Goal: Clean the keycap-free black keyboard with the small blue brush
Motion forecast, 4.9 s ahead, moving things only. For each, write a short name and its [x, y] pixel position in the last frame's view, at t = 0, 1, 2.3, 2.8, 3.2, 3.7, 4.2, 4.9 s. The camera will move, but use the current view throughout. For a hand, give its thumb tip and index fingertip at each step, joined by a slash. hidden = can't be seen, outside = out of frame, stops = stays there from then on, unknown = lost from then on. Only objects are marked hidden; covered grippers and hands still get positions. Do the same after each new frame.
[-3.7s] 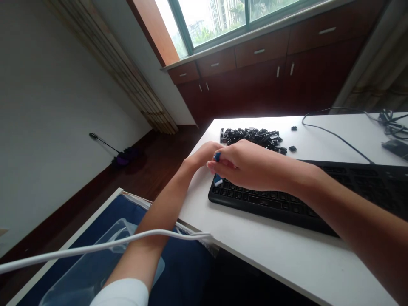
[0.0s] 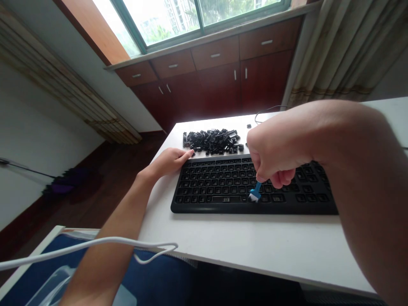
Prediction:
small blue brush: [258, 186] [246, 183] [258, 191] [258, 192] [258, 189] [259, 186] [261, 192] [262, 187]
right hand: [262, 179]/[272, 170] [242, 188]/[256, 190] [256, 202]/[248, 201] [255, 201]/[240, 194] [252, 196]/[241, 192] [252, 193]/[247, 194] [249, 205]/[249, 204] [256, 194]/[248, 198]

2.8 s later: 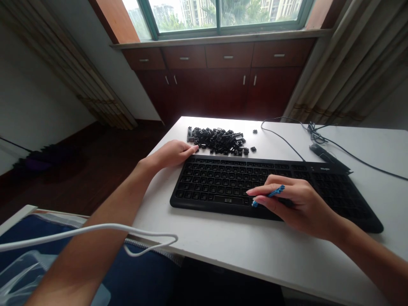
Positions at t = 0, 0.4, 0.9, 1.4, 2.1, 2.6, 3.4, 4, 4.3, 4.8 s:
right hand: [263, 204]/[250, 196] [262, 198]/[251, 193] [262, 196]/[255, 197] [258, 207]/[257, 207] [265, 197]/[256, 201] [263, 205]/[255, 204] [277, 196]/[259, 207] [265, 194]/[254, 174] [267, 199]/[265, 174] [281, 193]/[263, 179]

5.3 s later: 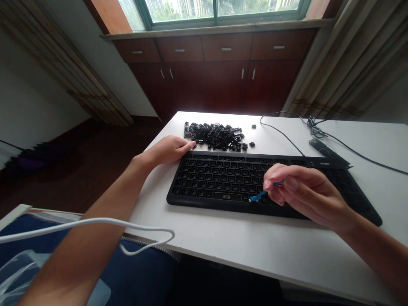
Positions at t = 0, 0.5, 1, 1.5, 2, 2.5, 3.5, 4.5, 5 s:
right hand: [288, 185]/[273, 183] [283, 188]/[273, 185] [282, 190]/[275, 185] [277, 198]/[284, 184] [279, 194]/[286, 181] [274, 192]/[285, 176] [269, 193]/[290, 172] [272, 192]/[278, 173] [269, 192]/[276, 173]

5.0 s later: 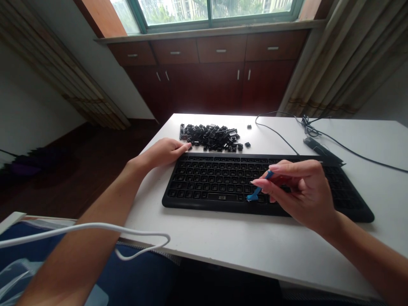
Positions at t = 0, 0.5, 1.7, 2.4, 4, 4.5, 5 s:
small blue brush: [260, 187] [260, 187] [260, 189] [261, 194] [260, 186] [271, 189] [263, 194]
right hand: [262, 192]/[268, 173] [263, 190]/[257, 166] [261, 191]/[254, 181] [263, 198]/[262, 192] [276, 190]/[268, 186] [286, 188]/[274, 190] [273, 193]/[264, 195]

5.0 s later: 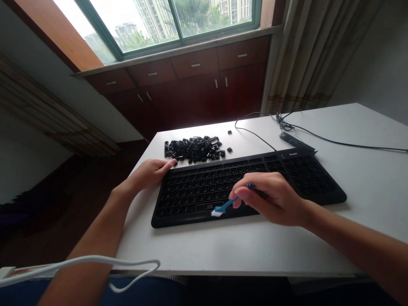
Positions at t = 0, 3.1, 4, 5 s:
small blue brush: [231, 201] hidden [225, 175] [227, 176]

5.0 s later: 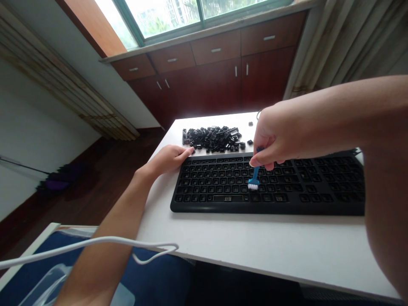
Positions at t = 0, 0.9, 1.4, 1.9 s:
small blue brush: [257, 168] [255, 165] [253, 160] hidden
right hand: [248, 159]/[273, 157] [250, 160]/[266, 155] [251, 148]/[254, 141] unknown

